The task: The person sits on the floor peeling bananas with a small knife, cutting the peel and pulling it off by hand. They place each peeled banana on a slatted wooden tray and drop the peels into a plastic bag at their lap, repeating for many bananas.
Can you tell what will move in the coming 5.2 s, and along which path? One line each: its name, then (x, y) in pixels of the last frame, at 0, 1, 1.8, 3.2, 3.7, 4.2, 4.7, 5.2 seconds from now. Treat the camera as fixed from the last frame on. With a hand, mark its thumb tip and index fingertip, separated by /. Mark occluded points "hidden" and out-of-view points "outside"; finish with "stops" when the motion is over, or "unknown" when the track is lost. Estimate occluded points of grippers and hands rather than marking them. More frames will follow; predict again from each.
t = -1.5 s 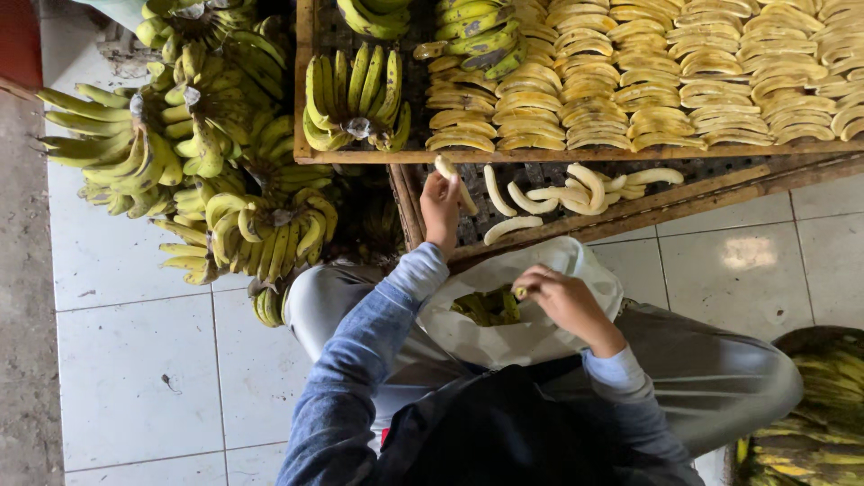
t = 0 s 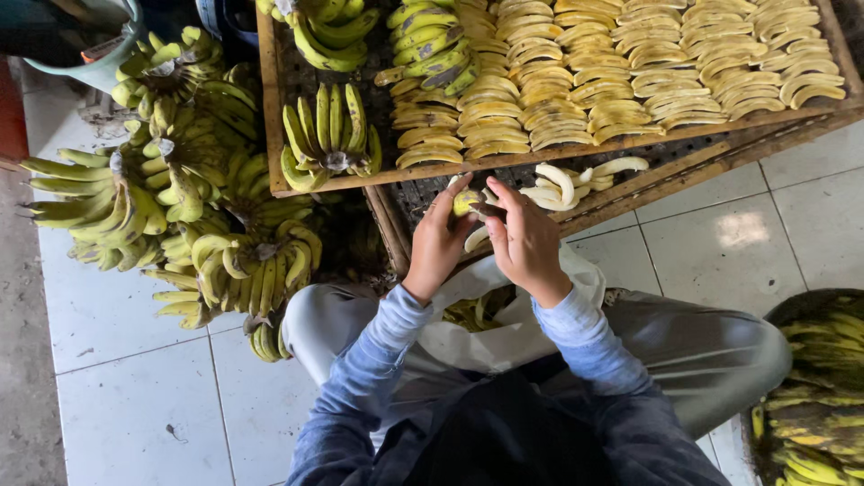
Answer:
small knife with teal handle: (491, 211) (513, 202) (554, 248) (531, 206) (512, 241) (569, 272) hidden hidden
banana: (468, 204) (490, 205) (487, 249) (475, 199) (481, 194) (446, 171) (418, 206) (418, 206)
banana: hidden hidden hidden hidden hidden (299, 176) (296, 172) (279, 145)
banana peel: hidden hidden hidden hidden hidden (522, 282) (503, 303) hidden
left hand: (475, 217)/(468, 173) (489, 219)/(492, 184) (489, 241)/(498, 228) (495, 206)/(484, 181) (484, 197)/(484, 172) (462, 188)/(450, 167) (289, 149)/(271, 162) (304, 160)/(269, 158)
right hand: (490, 215)/(495, 180) (514, 208)/(518, 194) (557, 195)/(535, 217) (510, 202)/(503, 207) (518, 196)/(506, 202) (540, 263)/(537, 270) (513, 302)/(534, 303) (489, 297)/(492, 290)

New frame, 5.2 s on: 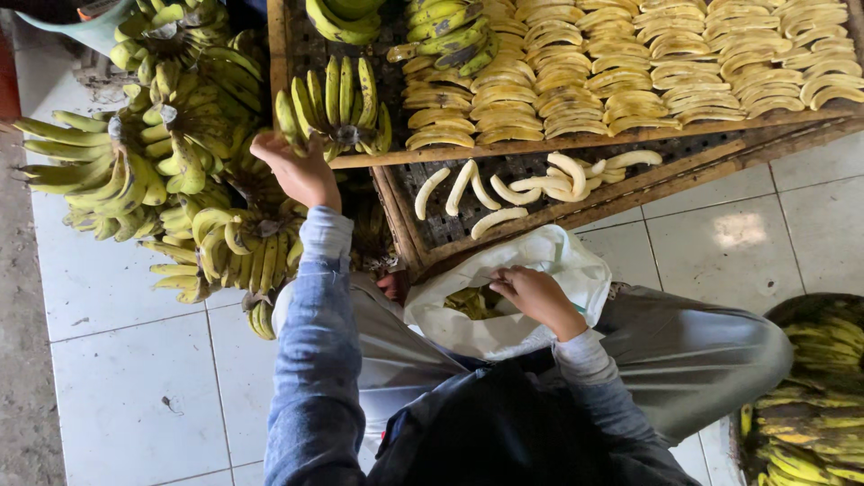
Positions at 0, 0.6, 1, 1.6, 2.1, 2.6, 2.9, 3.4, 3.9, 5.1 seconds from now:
small knife with teal handle: hidden hidden (536, 191) (539, 189) (560, 225) (527, 286) (543, 231) (525, 220) (528, 224) (554, 209)
banana: (285, 119) (506, 173) (512, 191) (509, 193) (505, 203) (460, 149) (486, 175) (482, 175) (486, 170) (474, 181)
left hand: (310, 136)/(274, 132) (496, 185)/(495, 160) (501, 203)/(500, 191) (502, 205)/(502, 190) (495, 199)/(514, 187) (447, 155)/(460, 132) (477, 172)/(490, 160) (469, 170)/(489, 169) (497, 190)/(489, 150) (474, 172)/(485, 156)
right hand: (492, 286)/(495, 280) (528, 189)/(546, 154) (530, 195)/(544, 170) (535, 191)/(547, 174) (553, 188)/(546, 211) (536, 282)/(535, 301) (520, 239)/(533, 227) (518, 190)/(516, 202) (530, 183)/(520, 193) (517, 184)/(525, 175)

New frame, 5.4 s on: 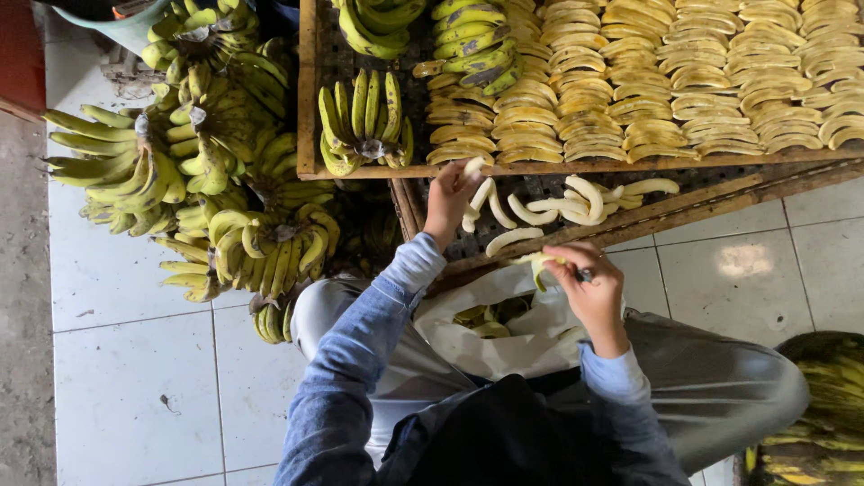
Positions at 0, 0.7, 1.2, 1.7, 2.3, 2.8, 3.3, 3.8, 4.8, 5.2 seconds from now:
small knife with teal handle: (583, 274) (517, 301) (526, 245) (558, 218) (571, 258) (553, 306) (535, 232) (542, 241) (552, 268) (547, 294)
banana: (473, 170) (469, 206) stops
banana: (328, 117) (333, 105) (462, 172) (538, 210) (527, 236) (476, 183) (497, 202) (513, 204) (503, 210) (499, 205)
banana peel: hidden hidden hidden hidden hidden hidden hidden hidden (560, 201) (528, 320)
left hand: (483, 174)/(478, 157) (345, 120)/(326, 107) (464, 188)/(445, 155) (529, 227)/(528, 192) (507, 228)/(527, 212) (467, 186)/(468, 156) (496, 208)/(498, 189) (513, 205)/(510, 192) (506, 200)/(510, 175) (473, 169)/(452, 134)
right hand: (548, 263)/(552, 250) (507, 310)/(521, 309) (522, 248)/(536, 212) (556, 222)/(564, 199) (580, 221)/(569, 238) (550, 304)/(556, 312) (519, 217)/(524, 210) (537, 209)/(529, 223) (589, 208)/(570, 202) (540, 307)/(541, 305)

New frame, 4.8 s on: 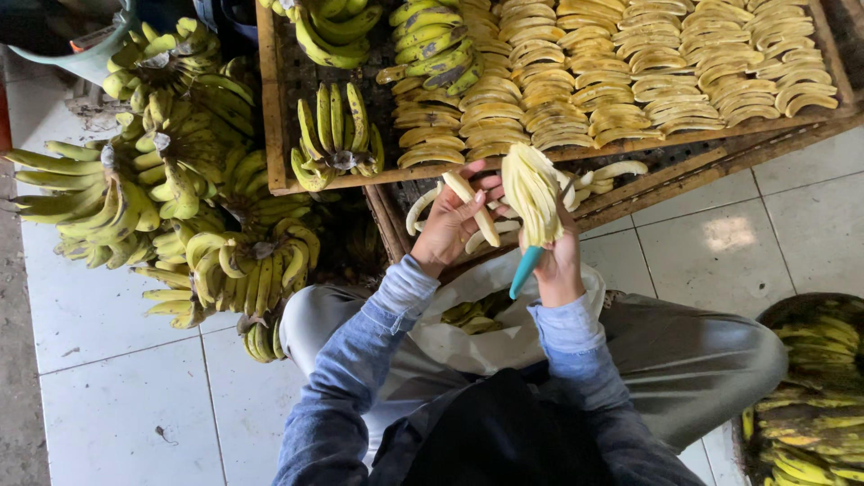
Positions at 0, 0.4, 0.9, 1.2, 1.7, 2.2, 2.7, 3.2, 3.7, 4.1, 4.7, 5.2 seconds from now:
small knife with teal handle: (531, 259) (531, 286) (528, 263) (526, 246) (522, 208) (518, 212) (538, 232) (571, 276) (537, 243) (515, 217) stops
banana: hidden (299, 166) (293, 162) (277, 145) (493, 198) (503, 209) (496, 217) (462, 195) (479, 203) (479, 200) (469, 200) (479, 194)
banana peel: (532, 193) (515, 313) hidden hidden hidden hidden hidden hidden hidden hidden hidden hidden
left hand: (477, 197)/(479, 172) (445, 169)/(420, 137) (306, 163)/(282, 174) (301, 144)/(285, 153) (476, 202)/(488, 194) (486, 214)/(498, 216) (494, 231)/(485, 208) (480, 210)/(479, 176) (472, 200)/(482, 180) (464, 193)/(483, 185) (463, 196)/(475, 186) (490, 203)/(486, 176)
right hand: (560, 197)/(541, 193) (525, 299)/(527, 297) (497, 313)/(505, 307) (479, 305)/(486, 296) (523, 211)/(535, 179) (514, 215)/(522, 194) (501, 213)/(513, 204) (579, 241)/(566, 261) (513, 252)/(521, 234) (497, 205)/(498, 206) (481, 208)/(487, 204) (504, 198)/(499, 203)

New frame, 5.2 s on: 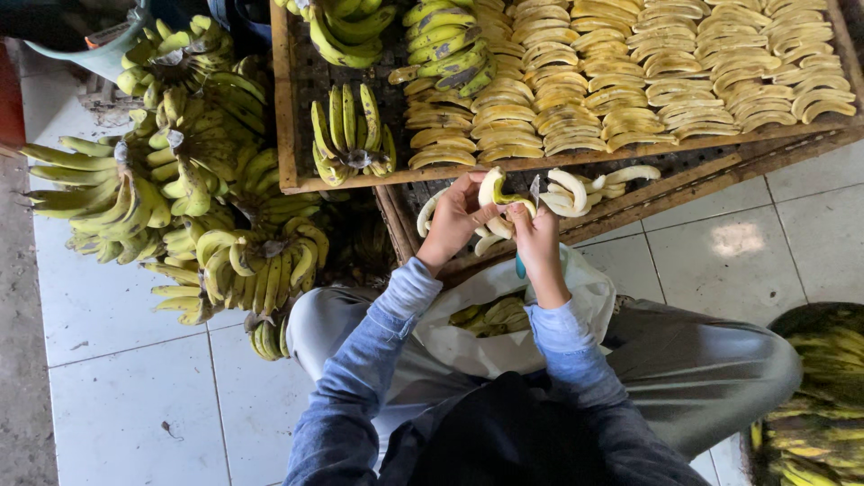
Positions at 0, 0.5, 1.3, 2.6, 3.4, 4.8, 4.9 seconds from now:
small knife with teal handle: (529, 220) (551, 236) (600, 326) (513, 233) (540, 207) (528, 281) (530, 276)
banana: (321, 131) (321, 131) (321, 131) (449, 181) (504, 216) (456, 180) (466, 187)
banana peel: hidden (525, 201) (532, 326) hidden hidden hidden hidden
left hand: (501, 206)/(497, 179) (486, 193)/(485, 164) (458, 187)/(437, 154) (438, 193)/(424, 173) (505, 237)/(496, 204) (446, 178)/(453, 158) (461, 187)/(462, 168)
right hand: (515, 201)/(509, 206) (541, 202)/(540, 206) (539, 331)/(546, 318) (509, 233)/(523, 194) (528, 208)/(539, 198) (529, 280)/(530, 275) (526, 276)/(528, 251)

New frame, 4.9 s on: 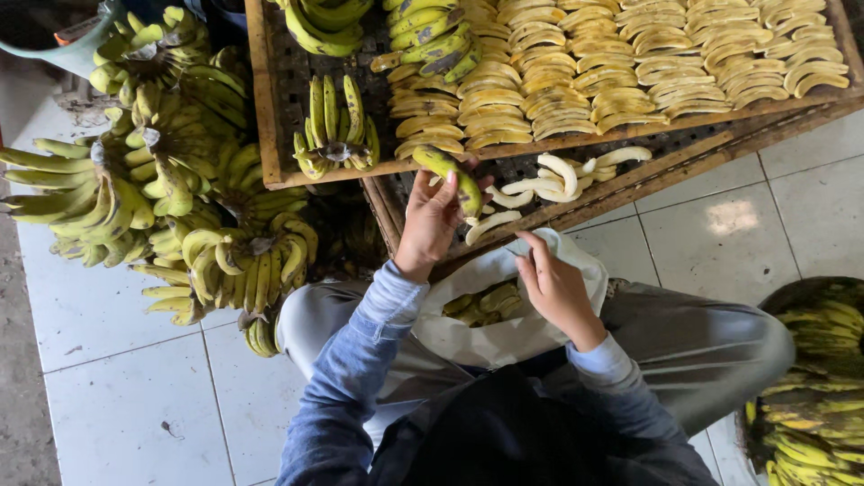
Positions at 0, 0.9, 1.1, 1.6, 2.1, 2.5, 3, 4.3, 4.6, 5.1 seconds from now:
small knife with teal handle: (523, 263) (545, 193) (554, 167) (554, 196) (554, 217) hidden hidden (553, 211) (528, 280) (562, 301)
banana: (454, 175) (469, 170) (486, 187) (494, 183) (500, 188) (444, 173) (477, 187) (476, 174) (448, 170) (446, 196)
banana peel: hidden hidden hidden hidden hidden hidden hidden (524, 182) (501, 298) hidden
left hand: (449, 176)/(449, 156) (474, 190)/(472, 163) (483, 206)/(490, 178) (501, 195)/(501, 182) (503, 203)/(507, 185) (432, 166)/(445, 152) (473, 187)/(482, 179) (478, 186)/(481, 165) (453, 178)/(436, 156) (322, 105)/(306, 106)
right hand: (518, 264)/(520, 239) (501, 207)/(496, 192) (564, 170)/(560, 152) (541, 263)/(532, 244) (526, 191)/(529, 185) (528, 268)/(522, 253) (498, 202)/(510, 191) (540, 181)/(537, 187) (513, 290)/(514, 278) (505, 315)/(510, 292)

